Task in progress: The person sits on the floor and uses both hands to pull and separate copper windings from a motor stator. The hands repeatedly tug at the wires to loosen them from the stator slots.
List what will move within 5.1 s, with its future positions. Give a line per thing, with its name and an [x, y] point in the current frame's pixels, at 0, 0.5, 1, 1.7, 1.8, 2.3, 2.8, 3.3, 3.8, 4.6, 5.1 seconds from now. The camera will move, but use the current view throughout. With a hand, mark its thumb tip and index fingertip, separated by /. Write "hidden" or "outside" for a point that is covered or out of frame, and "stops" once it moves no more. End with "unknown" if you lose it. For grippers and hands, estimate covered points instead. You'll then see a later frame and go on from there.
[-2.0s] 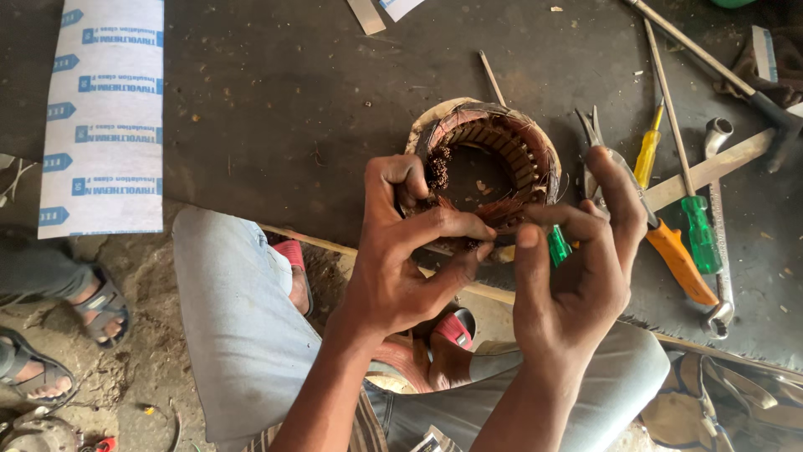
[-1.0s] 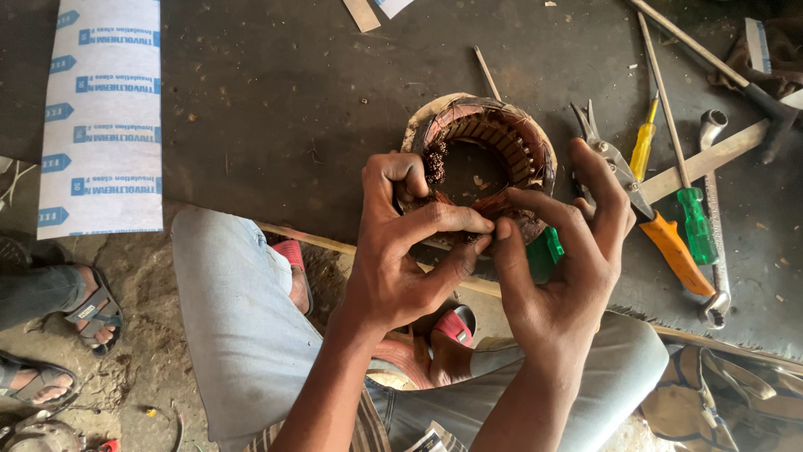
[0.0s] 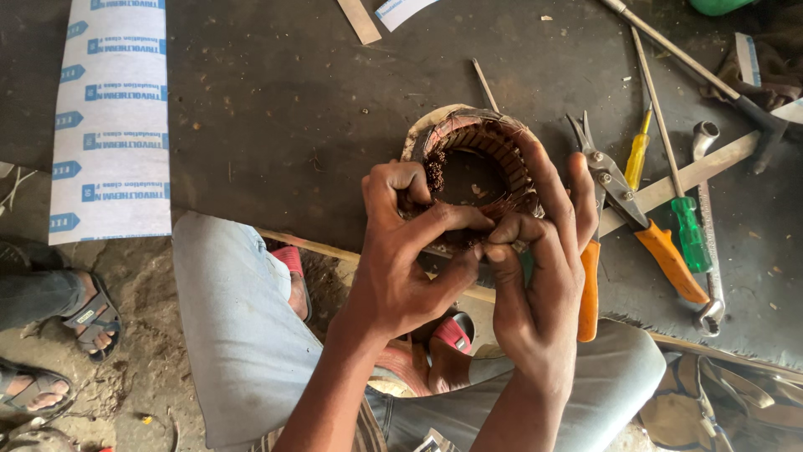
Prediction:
right hand: [485, 236]/[497, 236] [499, 230]/[507, 210] [497, 232]/[509, 224] [507, 227]/[512, 210] [503, 229]/[511, 210] [492, 235]/[503, 228] [499, 230]/[508, 215] [493, 233]/[503, 219] [518, 230]/[517, 220] [503, 249]/[506, 235] [496, 238]/[510, 217]

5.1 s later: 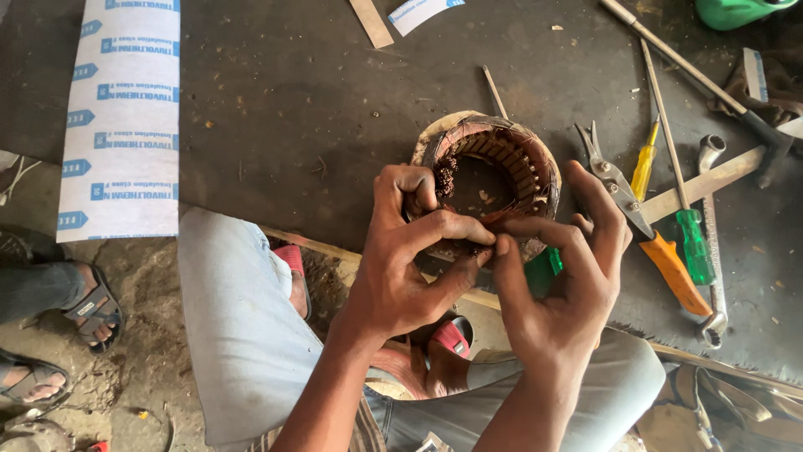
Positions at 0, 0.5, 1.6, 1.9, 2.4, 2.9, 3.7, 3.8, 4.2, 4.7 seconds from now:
left hand: [482, 265]/[480, 236] [477, 264]/[483, 224] [479, 267]/[481, 241] [486, 265]/[481, 241] [481, 263]/[484, 221] [483, 265]/[485, 238] [481, 263]/[485, 223] [484, 261]/[488, 224] [484, 261]/[485, 219] [478, 265]/[481, 218]
right hand: [502, 243]/[517, 222] [495, 240]/[503, 233] [522, 245]/[530, 216] [505, 245]/[513, 220] [499, 258]/[511, 238] [501, 246]/[515, 218] [498, 256]/[510, 233] [513, 253]/[529, 221] [505, 248]/[524, 211] [503, 256]/[520, 229]

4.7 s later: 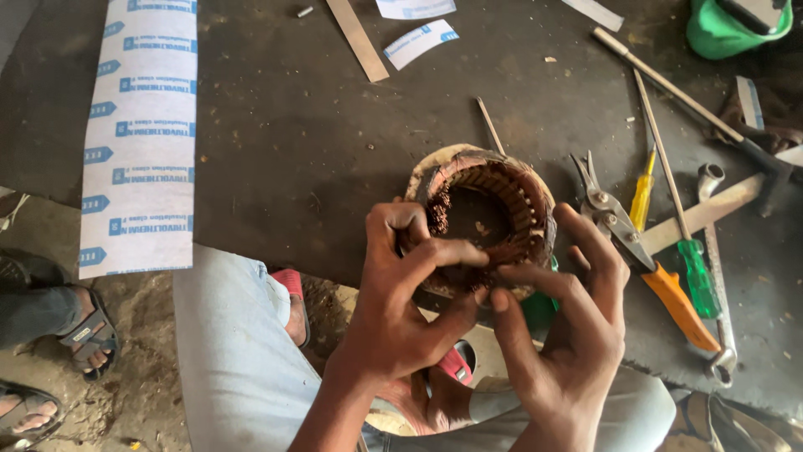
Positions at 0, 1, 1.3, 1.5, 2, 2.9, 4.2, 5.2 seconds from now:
motor stator with copper windings: [481, 221] [480, 220] [478, 221] [477, 221] [490, 240] [493, 225] stops
left hand: [470, 304]/[472, 257] [469, 305]/[470, 266] [474, 306]/[474, 267] [476, 309]/[476, 274] [482, 321]/[485, 288] [478, 305]/[485, 255] [482, 302]/[488, 257] [484, 309]/[487, 276]
right hand: [495, 295]/[512, 268] [493, 281]/[503, 265] [492, 282]/[502, 268] [488, 285]/[496, 270] [517, 298]/[522, 269] [513, 273]/[515, 262] [511, 283]/[521, 267] [516, 278]/[524, 268]

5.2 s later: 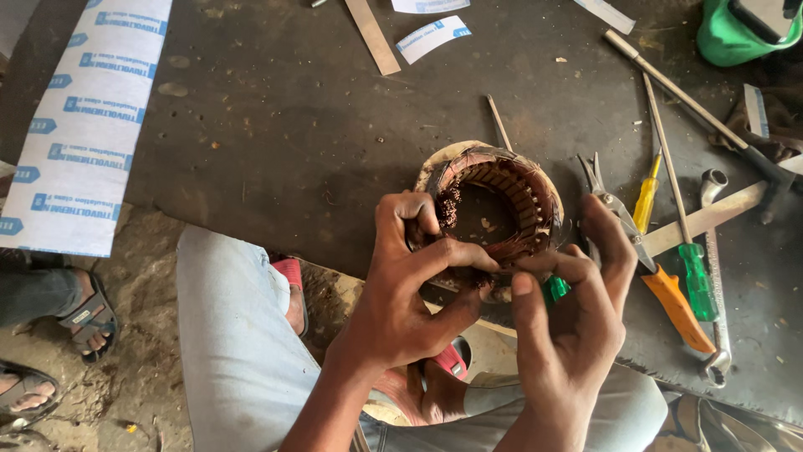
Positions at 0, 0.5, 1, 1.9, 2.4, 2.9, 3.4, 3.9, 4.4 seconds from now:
right hand: [513, 269]/[521, 260] [506, 277]/[518, 259] [507, 281]/[518, 261] [500, 281]/[510, 253] [495, 271]/[512, 252] [496, 281]/[506, 262] [516, 281]/[524, 258] [502, 289]/[509, 265] [510, 280]/[516, 249]

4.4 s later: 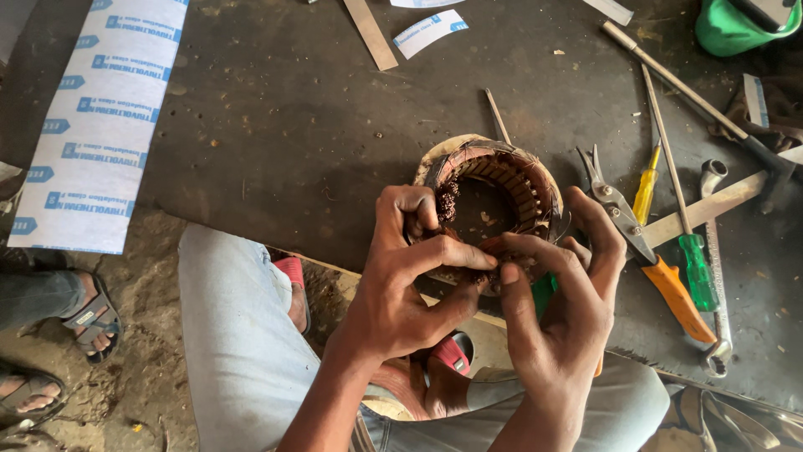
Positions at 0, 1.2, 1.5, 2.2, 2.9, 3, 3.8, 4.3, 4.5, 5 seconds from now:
left hand: [475, 291]/[485, 262] [474, 287]/[482, 246] [475, 287]/[483, 246] [477, 287]/[484, 258] [474, 290]/[485, 262] [474, 290]/[485, 262] [477, 288]/[485, 245] [477, 289]/[483, 258] stops

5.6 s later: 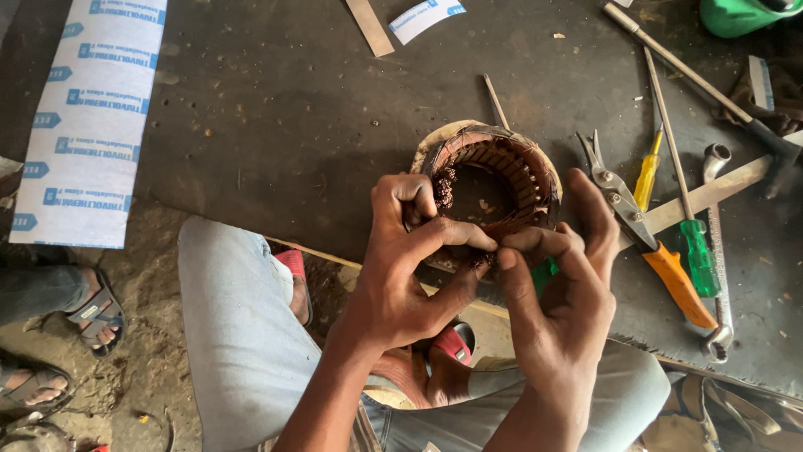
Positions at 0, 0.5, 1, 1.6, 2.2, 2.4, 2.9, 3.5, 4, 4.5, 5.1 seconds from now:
left hand: [473, 274]/[482, 243] [477, 274]/[483, 239] [468, 278]/[485, 246] [477, 276]/[486, 248] [473, 283]/[482, 249] [470, 289]/[482, 263] [470, 285]/[486, 256] [469, 285]/[484, 252] [467, 285]/[487, 256] [471, 286]/[488, 259] [474, 281]/[475, 233]
right hand: [501, 252]/[514, 236] [506, 245]/[515, 235] [500, 273]/[510, 253] [505, 258]/[519, 237] [497, 255]/[504, 245] [530, 252]/[539, 226] [504, 250]/[507, 225] [500, 255]/[508, 236] [494, 251]/[505, 231] [499, 253]/[506, 233] [495, 250]/[504, 240]

